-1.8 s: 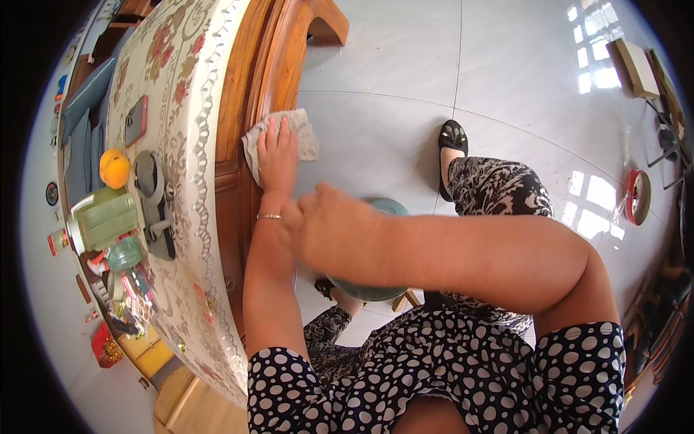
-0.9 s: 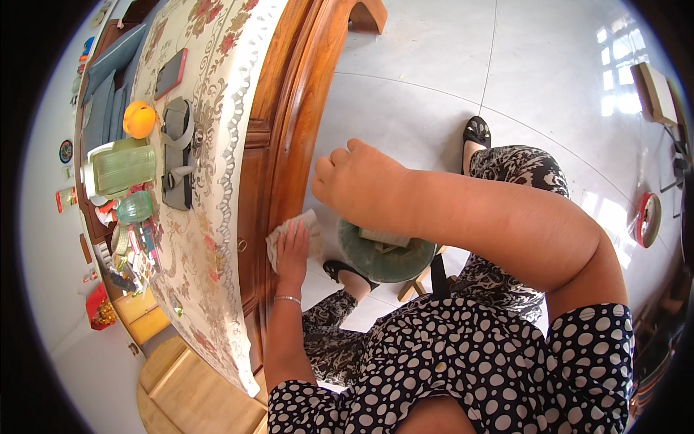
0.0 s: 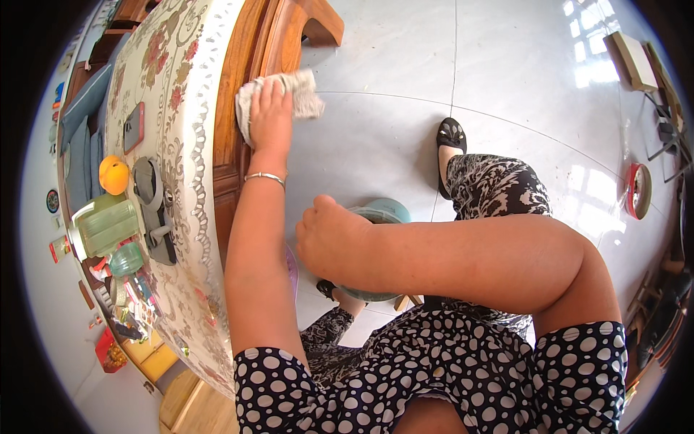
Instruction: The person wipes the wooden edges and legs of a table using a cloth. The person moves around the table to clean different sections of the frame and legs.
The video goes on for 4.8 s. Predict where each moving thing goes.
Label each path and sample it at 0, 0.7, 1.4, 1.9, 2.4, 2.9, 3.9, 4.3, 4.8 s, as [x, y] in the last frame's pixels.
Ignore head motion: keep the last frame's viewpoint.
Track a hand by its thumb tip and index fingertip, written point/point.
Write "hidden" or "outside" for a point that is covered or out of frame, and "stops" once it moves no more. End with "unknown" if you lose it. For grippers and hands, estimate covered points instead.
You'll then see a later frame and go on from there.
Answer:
off-white cleaning cloth: [278, 100] [277, 262] [284, 270] [284, 148] [286, 139] [284, 260] [283, 207] [283, 124] [279, 215]
left hand: [286, 105]/[287, 91] [287, 274]/[287, 263] [295, 274]/[295, 266] [290, 154]/[295, 143] [294, 145]/[297, 136] [293, 269]/[294, 259] [293, 214]/[294, 209] [290, 134]/[292, 126] [290, 223]/[290, 214]
right hand: [342, 264]/[331, 247] [345, 232]/[330, 223] [359, 241]/[342, 232] [358, 263]/[348, 247] [352, 257]/[342, 240] [351, 239]/[334, 230] [349, 254]/[338, 243] [344, 252]/[336, 241] [345, 242]/[332, 228]

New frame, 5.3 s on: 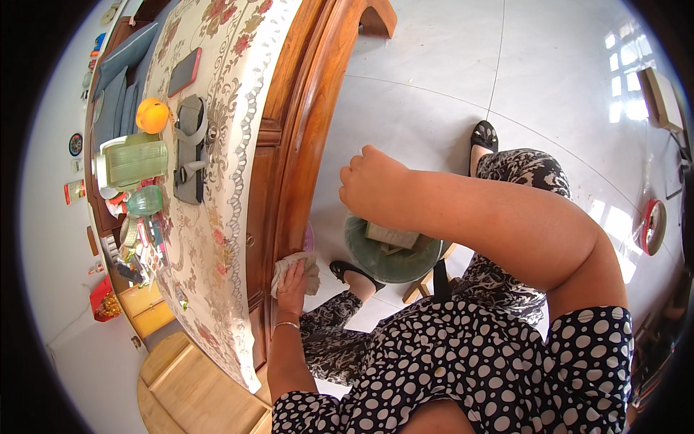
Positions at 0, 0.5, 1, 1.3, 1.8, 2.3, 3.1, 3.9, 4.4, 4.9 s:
off-white cleaning cloth: [296, 272] [310, 210] [335, 65] [323, 93] [311, 201] [300, 249] [327, 30] [300, 127] [285, 223] [282, 281]
left hand: [303, 280]/[305, 274] [319, 217]/[320, 211] [342, 76]/[348, 66] [329, 103]/[331, 96] [318, 215]/[320, 204] [304, 259]/[307, 250] [326, 41]/[334, 30] [298, 140]/[300, 123] [287, 239]/[286, 223] [287, 296]/[281, 281]
right hand: [381, 207]/[369, 196] [381, 215]/[370, 205] [380, 219]/[371, 207] [378, 216]/[369, 203] [379, 211]/[366, 196] [388, 218]/[372, 203] [379, 224]/[370, 208] [382, 204]/[368, 189] [382, 200]/[370, 186] [375, 206]/[363, 192]

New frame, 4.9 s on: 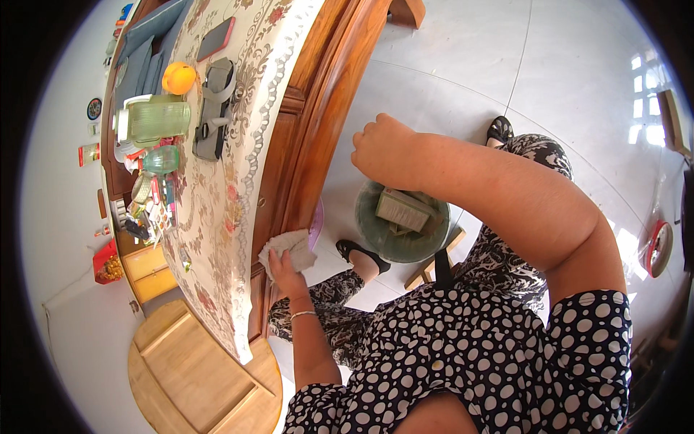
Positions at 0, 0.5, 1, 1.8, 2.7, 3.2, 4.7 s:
off-white cleaning cloth: [287, 252] [294, 223] [313, 150] [295, 212] [288, 245] [299, 203] [288, 255]
left hand: [291, 267]/[287, 251] [301, 239]/[295, 219] [318, 164]/[318, 148] [297, 227]/[296, 212] [293, 253]/[284, 241] [307, 213]/[296, 198] [291, 268]/[287, 257]
right hand: [387, 177]/[376, 163] [388, 181]/[377, 172] [382, 189]/[375, 179] [385, 166]/[378, 161] [392, 172]/[388, 166] [391, 182]/[383, 174] [399, 161]/[390, 150]

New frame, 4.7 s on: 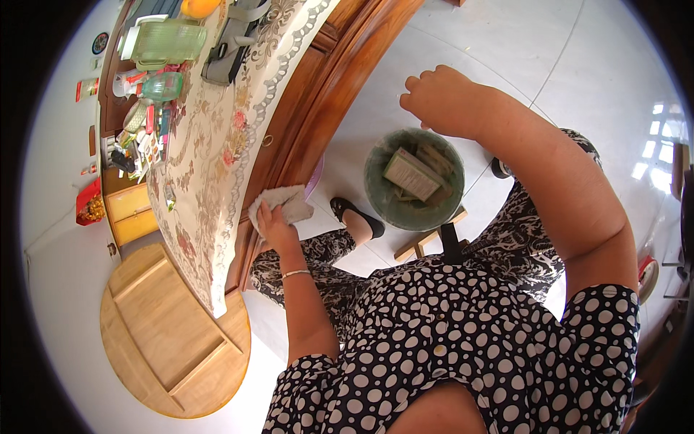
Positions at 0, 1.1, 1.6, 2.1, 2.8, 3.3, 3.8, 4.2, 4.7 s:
off-white cleaning cloth: [281, 205] [329, 100] [378, 28] [375, 53] [296, 200] [307, 180] [362, 85] [374, 67] [316, 161]
left hand: [282, 219]/[280, 207] [333, 112]/[333, 96] [375, 41]/[385, 21] [374, 63]/[375, 53] [300, 218]/[292, 201] [315, 191]/[298, 178] [358, 100]/[361, 78] [370, 83]/[375, 64] [315, 179]/[317, 159]
right hand: [430, 122]/[422, 109] [411, 156]/[400, 142] [412, 162]/[400, 141] [413, 159]/[400, 138] [432, 129]/[423, 122] [434, 137]/[426, 129] [437, 161]/[421, 138] [434, 146]/[422, 126] [423, 135]/[417, 124]

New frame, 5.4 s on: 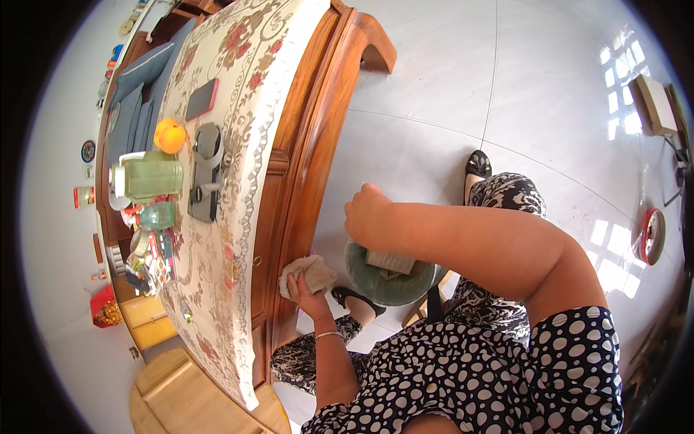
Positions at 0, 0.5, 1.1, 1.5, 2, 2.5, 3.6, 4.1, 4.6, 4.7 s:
off-white cleaning cloth: [307, 276] [310, 231] [334, 130] [347, 88] [332, 147] [308, 238] [307, 145] [334, 166] [313, 144] [313, 138]
left hand: [318, 285]/[302, 273] [317, 243]/[309, 230] [331, 143]/[334, 127] [342, 97]/[347, 87] [333, 153]/[333, 152] [313, 247]/[312, 237] [293, 162]/[286, 142] [314, 179]/[311, 152] [314, 153]/[317, 138] [315, 146]/[318, 131]
right hand: [375, 240]/[366, 228] [376, 249]/[364, 234] [382, 258]/[373, 232] [393, 262]/[381, 236] [387, 254]/[378, 229] [386, 244]/[370, 223] [389, 238]/[372, 216] [384, 230]/[370, 210] [380, 247]/[372, 223] [382, 257]/[374, 232]

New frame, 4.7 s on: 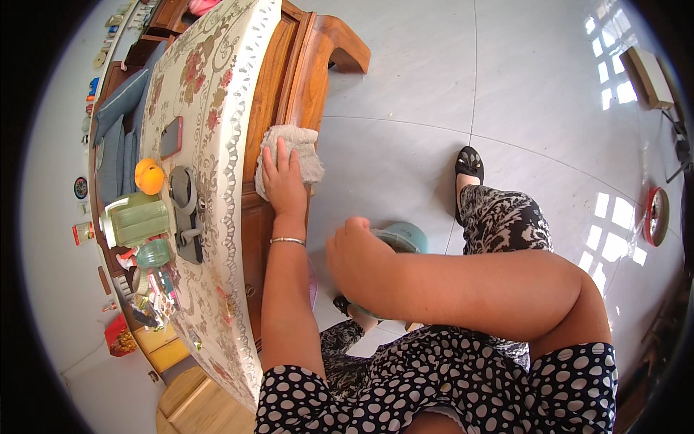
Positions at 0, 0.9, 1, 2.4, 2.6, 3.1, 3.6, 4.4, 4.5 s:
off-white cleaning cloth: [290, 158] [302, 93] [296, 103] [293, 137] [300, 106] [297, 113] [288, 175] [294, 132] [297, 118]
left hand: [293, 167]/[294, 150] [300, 102]/[311, 92] [299, 108]/[309, 97] [296, 142]/[303, 130] [299, 110]/[310, 99] [301, 115]/[306, 103] [299, 178]/[299, 175] [293, 140]/[304, 127] [293, 127]/[307, 113]
right hand: [368, 287]/[358, 261] [284, 355]/[298, 337] [279, 364]/[289, 349] [327, 373]/[355, 383] [313, 355]/[344, 369] [288, 343]/[320, 364] [307, 406]/[329, 414] [312, 395]/[323, 398] [309, 390]/[319, 391]

